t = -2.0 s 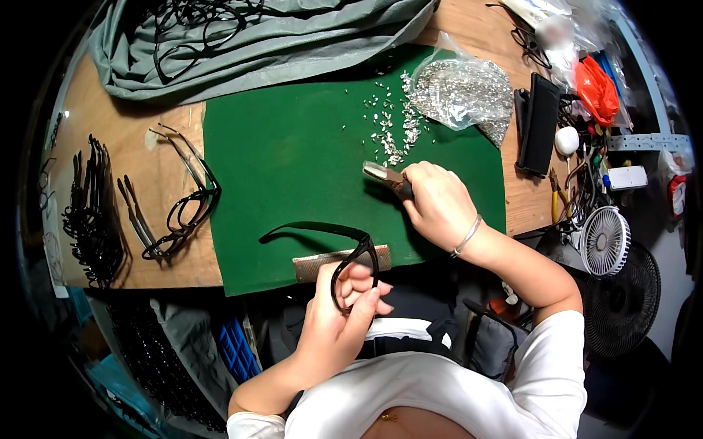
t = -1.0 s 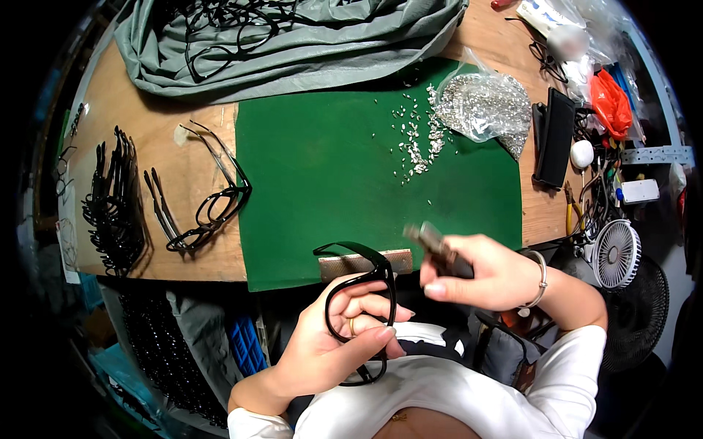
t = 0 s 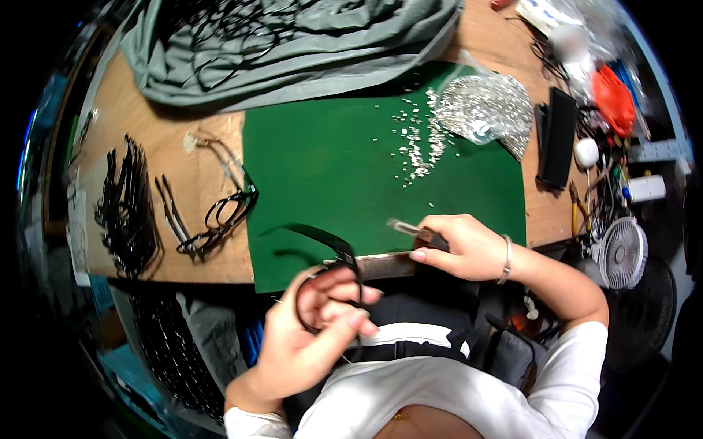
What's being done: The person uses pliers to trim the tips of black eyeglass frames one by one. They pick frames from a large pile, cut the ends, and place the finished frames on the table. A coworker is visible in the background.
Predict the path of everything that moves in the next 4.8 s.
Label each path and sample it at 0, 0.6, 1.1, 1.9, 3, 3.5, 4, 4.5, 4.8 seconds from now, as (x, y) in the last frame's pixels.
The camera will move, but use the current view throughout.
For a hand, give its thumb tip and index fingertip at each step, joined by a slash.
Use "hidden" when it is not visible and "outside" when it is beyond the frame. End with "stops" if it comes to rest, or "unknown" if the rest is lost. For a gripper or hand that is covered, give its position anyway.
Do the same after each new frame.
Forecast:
black-handled pliers: (424, 235) (421, 232) (426, 231) (444, 224) (438, 224) (438, 253) (423, 280) (426, 255) (420, 170)
black eyeglass frame: (358, 309) (172, 242) hidden hidden hidden hidden hidden hidden hidden
black eyeglass frame: hidden hidden hidden (309, 198) (355, 200) (354, 193) (364, 193) (354, 189) (349, 233)
left hand: (354, 316)/(347, 267) (148, 211)/(161, 178) (241, 187)/(216, 149) (330, 287)/(270, 220) (406, 277)/(335, 221) (396, 294)/(320, 204) (393, 289)/(331, 203) (386, 280)/(325, 199) (375, 302)/(325, 240)
right hand: (417, 255)/(422, 242) (414, 255)/(420, 242) (416, 251)/(424, 241) (452, 239)/(449, 210) (407, 259)/(412, 255) (424, 287)/(420, 279) (412, 306)/(433, 286) (417, 284)/(425, 265) (421, 187)/(426, 177)

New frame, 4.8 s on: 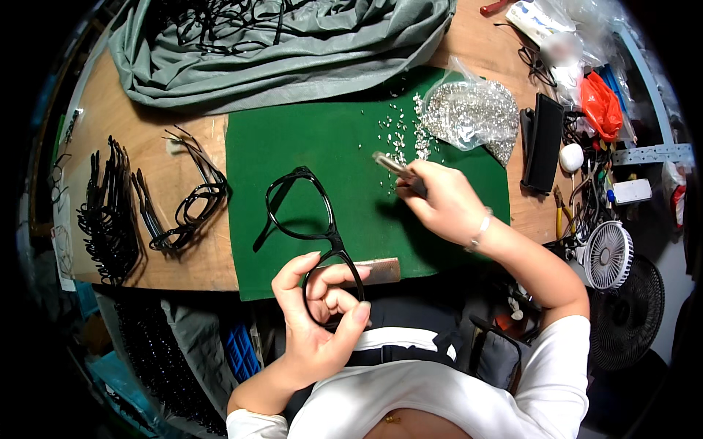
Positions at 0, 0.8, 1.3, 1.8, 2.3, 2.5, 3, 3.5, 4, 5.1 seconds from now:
black-handled pliers: (406, 176) (390, 182) (411, 225) (413, 220) (408, 227) (410, 230) (410, 295) (408, 289) (427, 203) (402, 229)
black eyeglass frame: (336, 241) (376, 286) (386, 287) (393, 306) (393, 317) (392, 324) (376, 346) (382, 341) (297, 268) hidden
left hand: (363, 310)/(311, 250) (372, 285)/(359, 247) (387, 300)/(367, 254) (393, 306)/(372, 259) (392, 323)/(376, 269) (387, 331)/(375, 274) (369, 351)/(373, 305) (375, 344)/(377, 296) (312, 278)/(296, 218) (209, 51)/(208, 49)
right hand: (407, 193)/(412, 183) (400, 196)/(402, 186) (384, 245)/(387, 247) (381, 249)/(384, 252) (382, 263)/(388, 268) (383, 270)/(387, 270) (402, 325)/(405, 307) (401, 317)/(419, 294) (407, 224)/(415, 221) (388, 250)/(394, 237)

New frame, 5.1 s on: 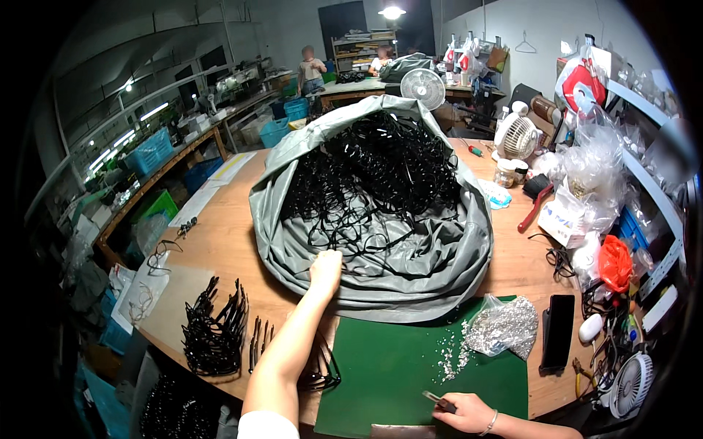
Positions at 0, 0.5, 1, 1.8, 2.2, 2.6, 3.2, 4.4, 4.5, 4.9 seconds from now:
black-handled pliers: (443, 403) (435, 398) (452, 403) (464, 397) (454, 408) (449, 400) (445, 435) (450, 393) (449, 395) (444, 394)
black eyeglass frame: hidden (401, 354) (399, 384) (406, 386) (401, 386) (417, 382) (408, 384) (394, 405) (390, 410) (417, 438)
left hand: (337, 261)/(337, 259) (375, 377)/(377, 363) (411, 436)/(378, 384) (428, 432)/(394, 390) (428, 428)/(391, 393) (433, 429)/(402, 384) (418, 436)/(392, 387) outside/(374, 400) outside/(369, 399) (414, 438)/(416, 429)
right hand: (431, 414)/(437, 408) (441, 402)/(441, 382) (459, 412)/(458, 394) (455, 407)/(457, 397) (429, 419)/(432, 417) (429, 419)/(433, 424) outside (456, 402)/(456, 396) stops

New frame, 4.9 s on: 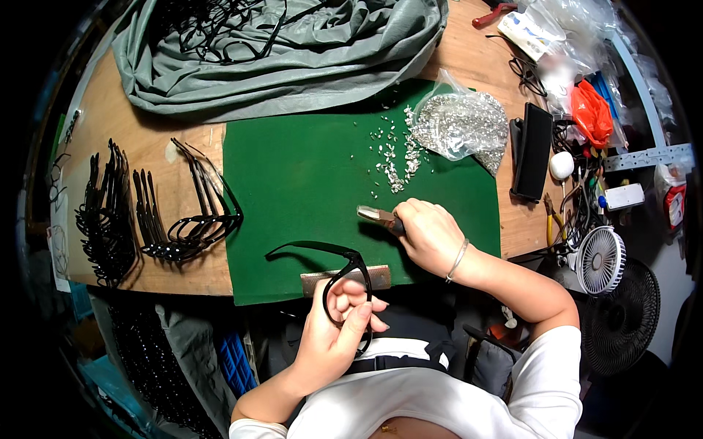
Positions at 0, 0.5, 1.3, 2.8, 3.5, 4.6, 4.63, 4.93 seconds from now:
black-handled pliers: (389, 219) (400, 235) (401, 230) (416, 291) (445, 200) (425, 209) (429, 210) (428, 203)
black eyeglass frame: (367, 303) (381, 302) (384, 321) (377, 342) (288, 264) hidden hidden hidden
small stack of black eyeglass frames: (191, 237) (191, 237) (191, 237) (191, 237) (191, 237) (131, 223) (130, 223) (113, 216)
left hand: (363, 305)/(362, 287) (382, 306)/(360, 262) (379, 328)/(365, 270) (370, 346)/(375, 300) (301, 271)/(291, 221) (102, 205)/(105, 200) (102, 206)/(105, 201) (146, 202)/(134, 189)
right hand: (402, 232)/(405, 221) (369, 257)/(374, 261) (372, 263)/(379, 267) (413, 317)/(407, 303) (430, 219)/(430, 221) (410, 222)/(414, 226) (412, 222)/(416, 225) (418, 221)/(425, 222)

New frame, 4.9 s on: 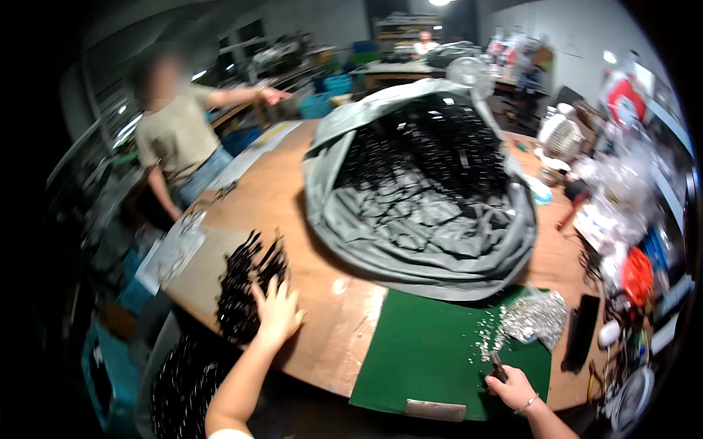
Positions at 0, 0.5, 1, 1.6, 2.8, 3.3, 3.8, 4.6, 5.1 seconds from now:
black-handled pliers: (498, 369) (516, 373) stops
small stack of black eyeglass frames: (260, 296) (245, 290) hidden hidden hidden hidden hidden hidden hidden
large gray fabric sack of frames: (420, 189) (420, 189) (420, 189) (412, 180) (410, 192) (409, 177) (419, 191) stops
large bundle of black eyeglass frames: hidden hidden hidden hidden (366, 150) (366, 150) (359, 162) (364, 167) (432, 271)
left hand: (292, 306)/(288, 291) (263, 306)/(261, 296) (366, 325)/(364, 306) (349, 225)/(351, 214) (330, 183)/(330, 166) (306, 156)/(309, 147) (352, 135)/(349, 129) (355, 166)/(352, 173) (428, 269)/(410, 260)
right hand: (488, 380)/(492, 382) (509, 380)/(523, 366) (464, 271)/(469, 262) (426, 236)/(435, 227) (464, 237)/(473, 231) (379, 215)/(389, 212) (368, 231)/(384, 226) (364, 196)/(407, 198) (453, 295)/(472, 307)

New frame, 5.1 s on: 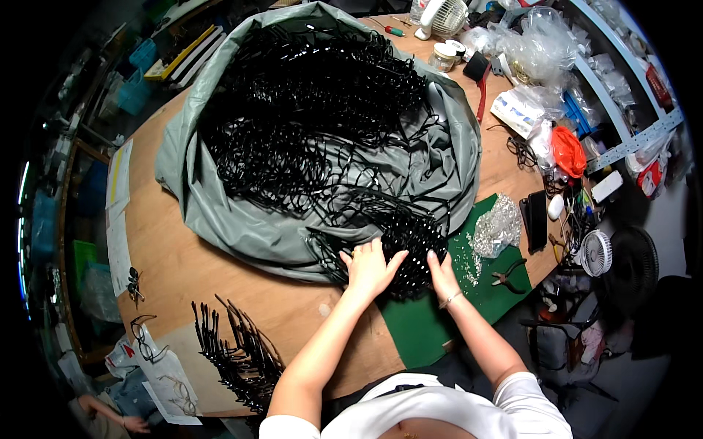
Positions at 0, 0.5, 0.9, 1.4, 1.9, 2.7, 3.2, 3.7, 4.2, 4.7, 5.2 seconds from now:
black-handled pliers: (503, 279) (503, 279) (503, 279) (503, 279) (503, 279) (503, 279) (499, 275) (505, 281) (486, 301) (489, 285) (468, 286)
black eyeglass frame: hidden hidden hidden (422, 301) (432, 348) (452, 354) (453, 330) (417, 297) (447, 335) (455, 336) (453, 333)
large bundle of black eyeglass frames: (401, 247) (425, 263) (436, 260) (428, 269) stops
left hand: (401, 253)/(372, 244) (419, 261)/(404, 261) (409, 251)/(402, 251) (426, 320)/(420, 310) (454, 343)/(424, 349) (479, 357)/(436, 363) (482, 331)/(447, 342) (434, 296)/(424, 292) (475, 343)/(442, 343) (485, 348)/(454, 344) (483, 343)/(451, 342)
right hand: (428, 253)/(443, 243) (442, 296)/(457, 271) (472, 307)/(467, 295) (499, 303)/(496, 299) (486, 296)/(487, 296) (489, 301)/(488, 300) (507, 290)/(515, 276) (507, 296)/(498, 278) (488, 301)/(484, 296) (494, 293)/(490, 285) (476, 290)/(475, 284)

